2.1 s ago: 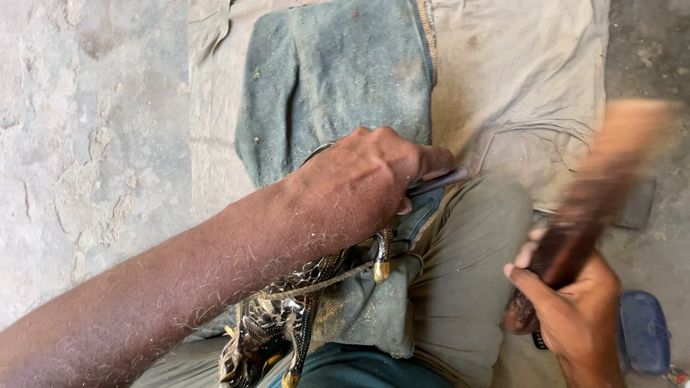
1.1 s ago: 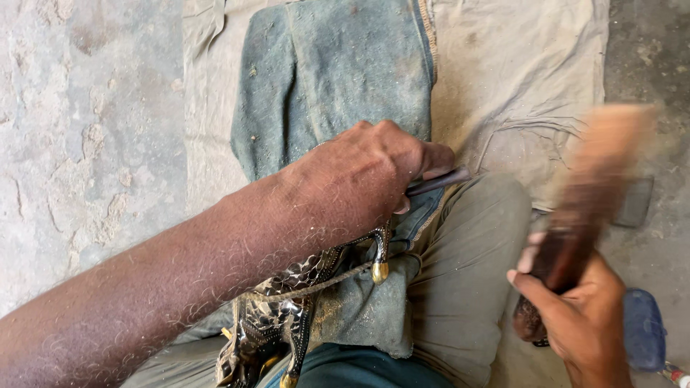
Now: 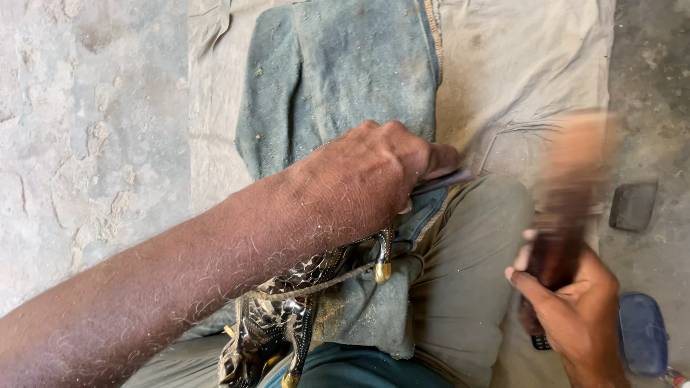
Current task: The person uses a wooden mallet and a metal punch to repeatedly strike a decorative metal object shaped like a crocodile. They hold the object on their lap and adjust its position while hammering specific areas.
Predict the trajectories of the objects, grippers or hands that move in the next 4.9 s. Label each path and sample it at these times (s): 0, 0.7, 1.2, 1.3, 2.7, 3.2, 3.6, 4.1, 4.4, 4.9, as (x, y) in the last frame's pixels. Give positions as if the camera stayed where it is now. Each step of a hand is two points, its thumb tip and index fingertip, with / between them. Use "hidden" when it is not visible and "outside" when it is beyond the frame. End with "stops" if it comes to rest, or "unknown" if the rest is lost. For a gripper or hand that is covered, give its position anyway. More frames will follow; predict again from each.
wooden mallet stick: (564, 221) (535, 208) (574, 207) (604, 209) (587, 214) (536, 259) outside (566, 162) (544, 154) (627, 112)
metal punch: (433, 184) (421, 177) (422, 176) (423, 178) (435, 185) (412, 170) (418, 178) (409, 171) (413, 175) (418, 179)
black and gold engraved metal animal figurine: (300, 280) (296, 278) (297, 276) (296, 278) (304, 274) (310, 270) (318, 286) (315, 289) (315, 291) (316, 295)
left hand: (407, 175)/(455, 164) (397, 193)/(437, 154) (401, 190)/(445, 162) (398, 189)/(442, 168) (414, 180)/(458, 161) (407, 196)/(423, 156) (401, 202)/(417, 162) (400, 204)/(410, 154) (400, 206)/(412, 159) (399, 212)/(413, 164)
right hand: (516, 277)/(528, 243) (512, 265)/(519, 239) (519, 260)/(534, 224) (518, 259)/(533, 230) (523, 266)/(543, 243) (505, 290)/(518, 261) (575, 284)/(619, 225) (588, 239)/(610, 201) (582, 235)/(596, 205) (560, 232)/(574, 213)

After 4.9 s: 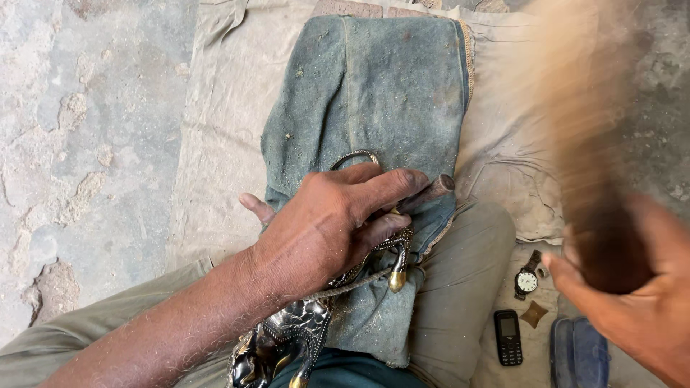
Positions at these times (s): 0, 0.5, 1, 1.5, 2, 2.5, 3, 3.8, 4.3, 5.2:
wooden mallet stick: (593, 162) (497, 200) (500, 194) (518, 182) (481, 190) (532, 185) (594, 208) (561, 215) (623, 191) (561, 199)
metal punch: (420, 197) (413, 204) (417, 205) (421, 204) (412, 206) (423, 199) (429, 193) (433, 197) (438, 200) (432, 202)
black and gold engraved metal animal figurine: (310, 301) (310, 303) (313, 305) (311, 301) (310, 300) (314, 294) (319, 285) stops
left hand: (399, 226)/(417, 183) (405, 227)/(419, 183) (402, 229)/(422, 189) (405, 230)/(429, 188) (402, 227)/(423, 185) (411, 228)/(435, 181) (417, 220)/(436, 173) (424, 221)/(443, 171) (419, 225)/(441, 179) (424, 227)/(441, 181)
right hand: (530, 259)/(543, 243) (541, 268)/(557, 243) (537, 267)/(550, 249) (532, 253)/(556, 227) (528, 267)/(552, 245) (536, 272)/(563, 249) (566, 281)/(587, 254) (570, 283)/(584, 253) (574, 283)/(598, 260) (564, 273)/(582, 255)

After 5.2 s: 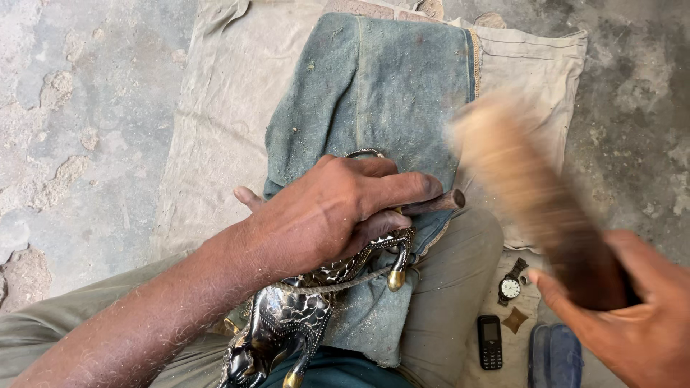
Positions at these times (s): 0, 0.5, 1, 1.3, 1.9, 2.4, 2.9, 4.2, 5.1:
wooden mallet stick: (544, 210) (579, 180) (503, 217) (517, 195) (489, 208) (611, 227) (489, 265) (531, 280) (510, 268)
metal punch: (429, 205) (426, 198) (414, 206) (424, 198) (412, 202) (419, 191) (414, 220) (415, 218) (415, 206)
black and gold engraved metal animal figurine: (313, 282) (312, 279) (310, 283) (310, 277) (309, 274) (301, 270) (289, 269) (286, 271) (281, 277)
left hand: (420, 228)/(438, 184) (414, 222)/(434, 184) (414, 224)/(437, 188) (407, 224)/(428, 185) (402, 224)/(426, 185) (410, 216)/(418, 191) (399, 234)/(436, 214) (390, 243)/(426, 220) (398, 230)/(435, 187)
right hand: (544, 282)/(562, 265) (537, 274)/(555, 241) (532, 270)/(552, 241) (515, 275)/(542, 252) (515, 284)/(538, 264) (512, 293)/(537, 268) (458, 311)/(473, 290) (458, 307)/(477, 282) (452, 312)/(471, 281)

